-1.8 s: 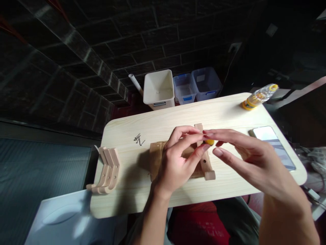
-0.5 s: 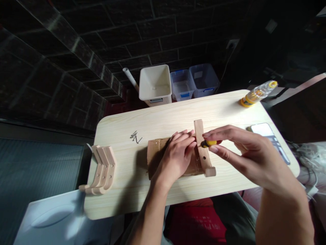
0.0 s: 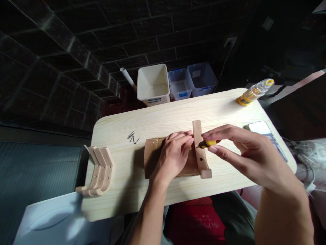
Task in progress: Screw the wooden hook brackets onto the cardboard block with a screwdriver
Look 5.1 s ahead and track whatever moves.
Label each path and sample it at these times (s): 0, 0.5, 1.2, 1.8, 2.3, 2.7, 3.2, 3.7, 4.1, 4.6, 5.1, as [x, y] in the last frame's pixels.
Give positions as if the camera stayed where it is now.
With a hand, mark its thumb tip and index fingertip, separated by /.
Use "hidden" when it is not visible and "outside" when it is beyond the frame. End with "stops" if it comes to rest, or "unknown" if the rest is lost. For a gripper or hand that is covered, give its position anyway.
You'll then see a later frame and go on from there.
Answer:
left hand: [192, 141]/[197, 143] [195, 140]/[199, 144] [193, 141]/[197, 145] [194, 141]/[197, 141] [194, 143]/[196, 142] [194, 143]/[195, 141] [196, 142]/[195, 142] stops
right hand: [210, 154]/[205, 143] [210, 157]/[205, 147] [211, 153]/[202, 140] [209, 154]/[203, 138] [211, 153]/[202, 139] [211, 152]/[203, 137] [209, 154]/[203, 142] [210, 151]/[201, 136] [207, 155]/[199, 142] stops

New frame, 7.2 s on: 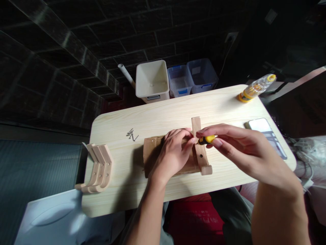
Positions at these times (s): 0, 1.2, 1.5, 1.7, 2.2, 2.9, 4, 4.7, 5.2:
right hand: [212, 147]/[200, 135] [208, 148]/[199, 135] [206, 151]/[202, 140] [208, 149]/[202, 136] [208, 148]/[200, 133] [211, 147]/[200, 136] [211, 146]/[199, 133] [210, 145]/[198, 133] [207, 145]/[197, 130]

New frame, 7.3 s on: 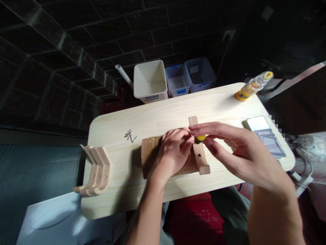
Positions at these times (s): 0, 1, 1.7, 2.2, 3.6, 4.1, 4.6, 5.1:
yellow and black screwdriver: [200, 139] [198, 138] [198, 138] [204, 139] [201, 154] [202, 156] [203, 155] [204, 159]
right hand: [206, 146]/[192, 135] [204, 145]/[191, 132] [204, 146]/[191, 131] [210, 148]/[202, 132] [207, 165]/[195, 154] [205, 169]/[199, 161] [204, 166]/[198, 156] [206, 172]/[193, 157]

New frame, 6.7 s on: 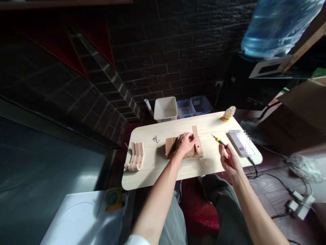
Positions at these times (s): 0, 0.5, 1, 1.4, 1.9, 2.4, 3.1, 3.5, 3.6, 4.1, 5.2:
yellow and black screwdriver: [219, 141] [217, 150] [213, 154] [213, 156] hidden hidden [212, 150] [208, 145] stops
cardboard block: [182, 147] [182, 148] [181, 150] [181, 149] [181, 149] [181, 149] [181, 149] [181, 149] [181, 149] [181, 149] [181, 155]
wooden hook bracket: [141, 157] [141, 157] [141, 157] [141, 157] [141, 152] [182, 142] [185, 144] stops
left hand: [197, 140]/[194, 138] [187, 152]/[183, 143] [167, 151]/[165, 143] [133, 175]/[133, 165] [143, 168]/[142, 162] [184, 161]/[185, 153] [187, 161]/[187, 152] [189, 160]/[191, 150] [190, 161]/[191, 150] [188, 162]/[187, 148] [185, 147]/[179, 141]
right hand: [228, 142]/[224, 141] [219, 151]/[215, 149] [211, 155]/[210, 151] [213, 156]/[210, 153] unknown

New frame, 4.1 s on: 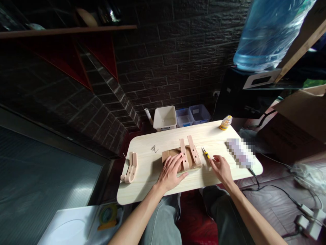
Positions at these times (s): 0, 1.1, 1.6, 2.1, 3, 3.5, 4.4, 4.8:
cardboard block: [179, 158] [180, 167] [188, 172] stops
wooden hook bracket: [194, 151] [190, 150] [182, 149] stops
left hand: [186, 174]/[186, 159] [184, 158]/[177, 152] [179, 161]/[176, 161] [178, 159]/[177, 156] [178, 161]/[178, 158] [178, 162]/[178, 157] [176, 162]/[175, 157] [142, 164]/[139, 161]
right hand: [212, 159]/[213, 157] [197, 169]/[204, 160] [196, 164]/[196, 158] [195, 157]/[194, 157] [198, 161]/[195, 155] [197, 161]/[195, 155] [196, 161]/[195, 155] [199, 163]/[199, 151]

